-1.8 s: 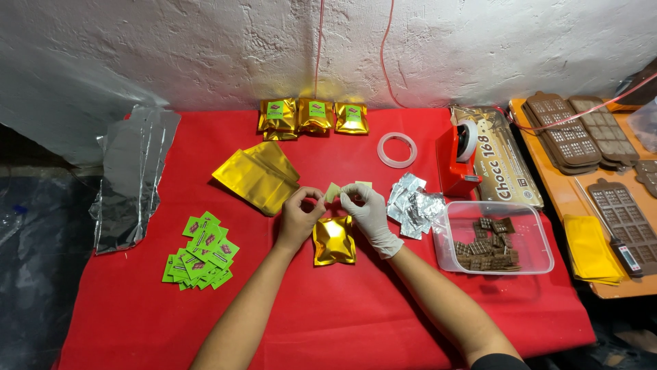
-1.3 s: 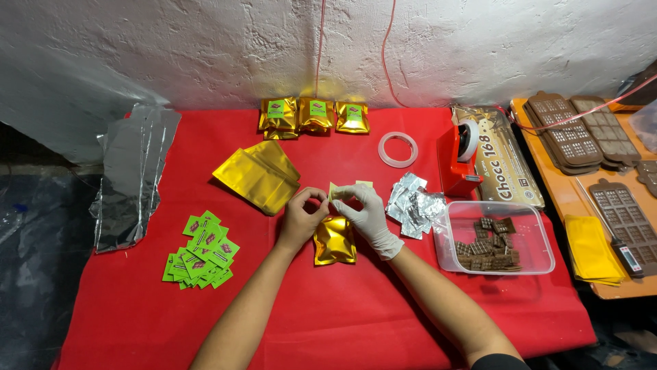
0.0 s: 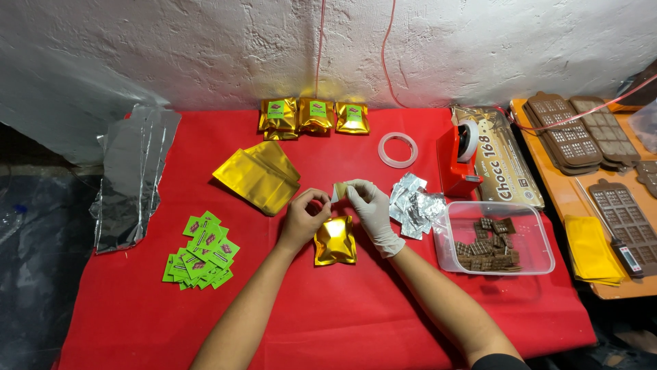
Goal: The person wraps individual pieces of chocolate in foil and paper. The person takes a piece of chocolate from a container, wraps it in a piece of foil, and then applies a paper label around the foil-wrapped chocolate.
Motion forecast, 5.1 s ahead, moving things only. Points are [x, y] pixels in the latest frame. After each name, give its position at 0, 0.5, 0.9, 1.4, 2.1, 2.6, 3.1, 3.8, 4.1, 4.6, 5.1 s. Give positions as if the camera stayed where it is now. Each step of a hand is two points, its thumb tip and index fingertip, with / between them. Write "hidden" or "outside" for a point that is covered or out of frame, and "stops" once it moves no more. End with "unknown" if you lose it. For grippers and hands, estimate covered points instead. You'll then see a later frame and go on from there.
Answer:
pale yellow backing paper square: [341, 190] [343, 188] [343, 188] [344, 187] [346, 186] [352, 180] [351, 182] [341, 185] stops
left hand: [329, 206]/[329, 204] [322, 205]/[330, 197] [320, 204]/[329, 193] [315, 201]/[318, 184] [314, 201]/[317, 185] [314, 201]/[317, 184] [313, 200]/[317, 184] [314, 200]/[318, 183] [318, 203]/[323, 187] stops
right hand: [346, 186]/[345, 182] [353, 182]/[351, 177] [354, 181]/[352, 177] [356, 181]/[354, 176] [359, 179]/[357, 175] [363, 176]/[362, 172] [353, 184]/[355, 173] [325, 210]/[331, 198] [327, 208]/[329, 195] [326, 206]/[328, 197] [331, 203]/[331, 198]

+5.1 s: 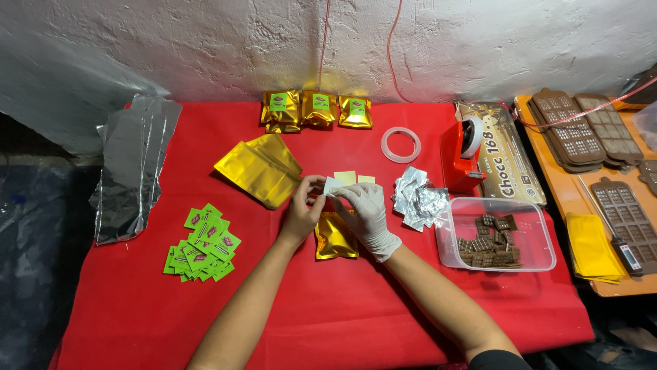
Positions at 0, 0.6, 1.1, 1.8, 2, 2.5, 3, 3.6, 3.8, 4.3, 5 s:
green sticker label: [334, 187] [335, 187] [336, 194] [338, 200] stops
left hand: [324, 196]/[327, 181] [326, 192]/[329, 181] [329, 191]/[329, 188] [333, 195]/[334, 192] stops
right hand: [334, 197]/[334, 192] [343, 190]/[345, 182] [341, 189]/[346, 178] [347, 184]/[347, 188] [350, 179]/[351, 181] [345, 188]/[361, 195] stops

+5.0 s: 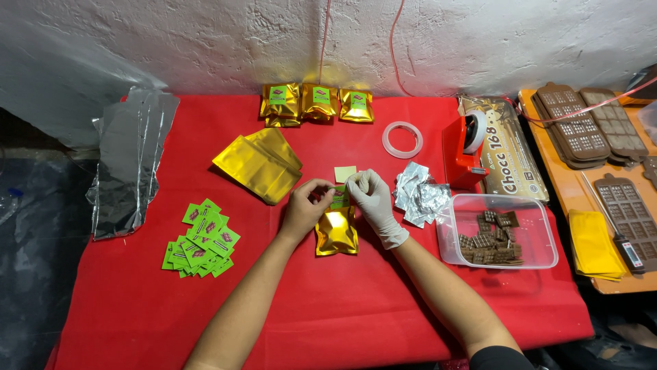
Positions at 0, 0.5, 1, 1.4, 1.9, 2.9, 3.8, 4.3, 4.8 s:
green sticker label: [339, 196] [338, 197] [339, 197] [339, 197] [339, 195] [338, 223] stops
left hand: [334, 192]/[334, 188] [333, 192]/[334, 187] [333, 193]/[334, 188] [332, 192]/[333, 187] [331, 189]/[330, 186] [330, 217]/[328, 203] [329, 219]/[328, 208] stops
right hand: [345, 184]/[362, 192] [346, 184]/[364, 192] [349, 180]/[364, 190] [343, 185]/[360, 192] [344, 185]/[360, 195] [351, 207]/[365, 216] [340, 216]/[357, 216] stops

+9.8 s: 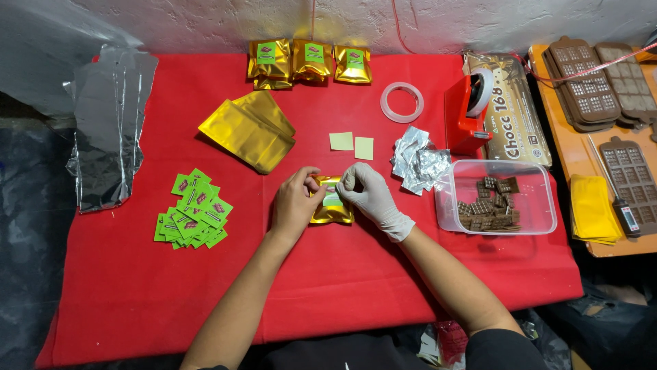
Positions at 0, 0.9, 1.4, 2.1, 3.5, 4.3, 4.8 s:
filled gold foil pouch: [332, 200] [335, 201] [334, 186] [338, 189] [334, 172] [346, 181] [345, 182]
green sticker label: [333, 194] [335, 193] [333, 185] [337, 192] [336, 171] [347, 181] [346, 182]
left hand: [325, 188]/[318, 174] [316, 180]/[307, 182] [311, 169]/[309, 168] [335, 185]/[330, 183] [337, 179]/[322, 189] [342, 189]/[328, 196] [341, 188]/[329, 194]
right hand: [339, 187]/[352, 188] [344, 177]/[345, 165] [343, 179]/[353, 148] [344, 177]/[343, 179] [339, 179]/[338, 168] [352, 170]/[348, 163] [350, 171]/[349, 160]

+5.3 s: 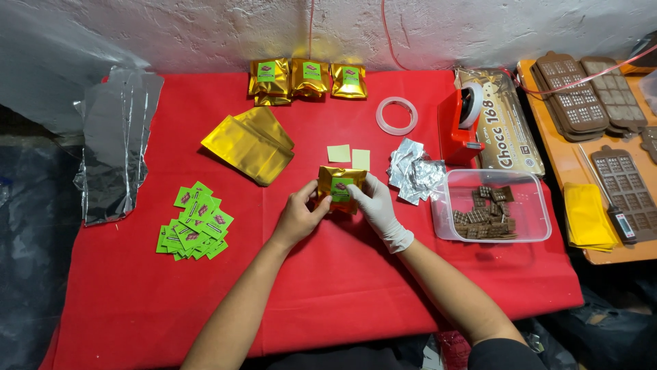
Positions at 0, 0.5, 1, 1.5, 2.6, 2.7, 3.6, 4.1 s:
left hand: [336, 196]/[330, 195] [317, 182]/[321, 186] [321, 177]/[323, 182] [317, 180]/[317, 172] [326, 192]/[314, 171] [326, 190]/[324, 174] [328, 185]/[334, 204] [325, 185]/[332, 186]
right hand: [342, 184]/[343, 176] [342, 184]/[342, 199] [350, 175]/[349, 193] [345, 181]/[339, 172] [350, 177]/[347, 167] [353, 178]/[345, 168] [352, 177]/[346, 172] [362, 157]/[358, 171]

